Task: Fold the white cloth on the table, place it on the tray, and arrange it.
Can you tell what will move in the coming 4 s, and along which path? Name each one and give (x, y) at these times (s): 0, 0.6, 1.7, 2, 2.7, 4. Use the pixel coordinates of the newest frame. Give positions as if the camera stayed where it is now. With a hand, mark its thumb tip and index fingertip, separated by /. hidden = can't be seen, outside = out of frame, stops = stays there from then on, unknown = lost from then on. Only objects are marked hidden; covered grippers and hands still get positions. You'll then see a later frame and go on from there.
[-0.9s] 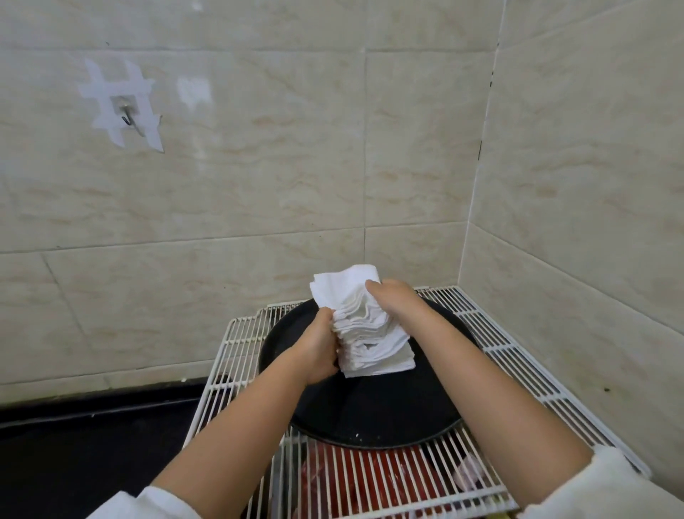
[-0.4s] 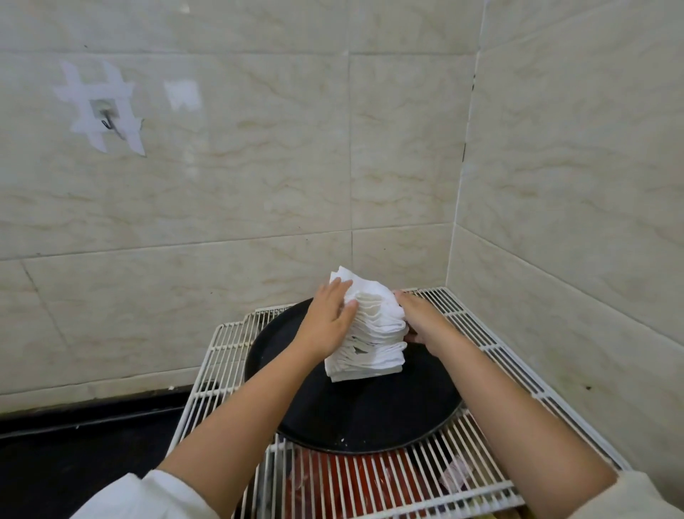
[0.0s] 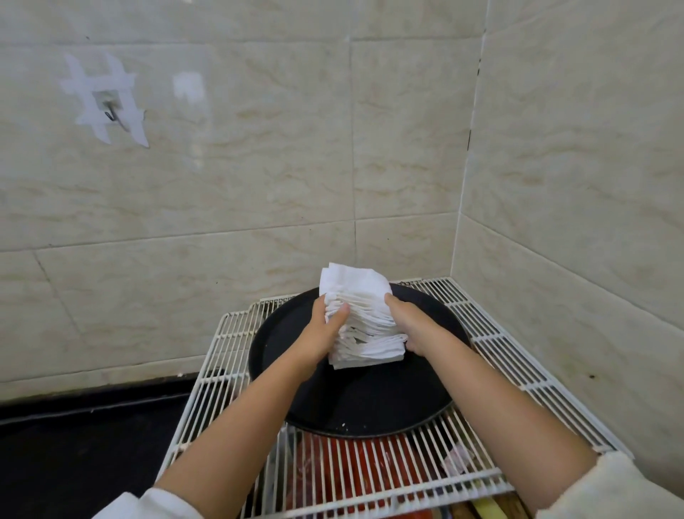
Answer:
left hand: (348, 302)/(339, 292) (351, 329)/(333, 274) (355, 333)/(341, 297) (347, 331)/(335, 297) (350, 276)/(352, 277) (341, 321)/(322, 288)
right hand: (383, 296)/(382, 311) (387, 328)/(393, 283) (396, 327)/(386, 318) (381, 349)/(379, 315) (374, 330)/(371, 285) (388, 299)/(386, 292)

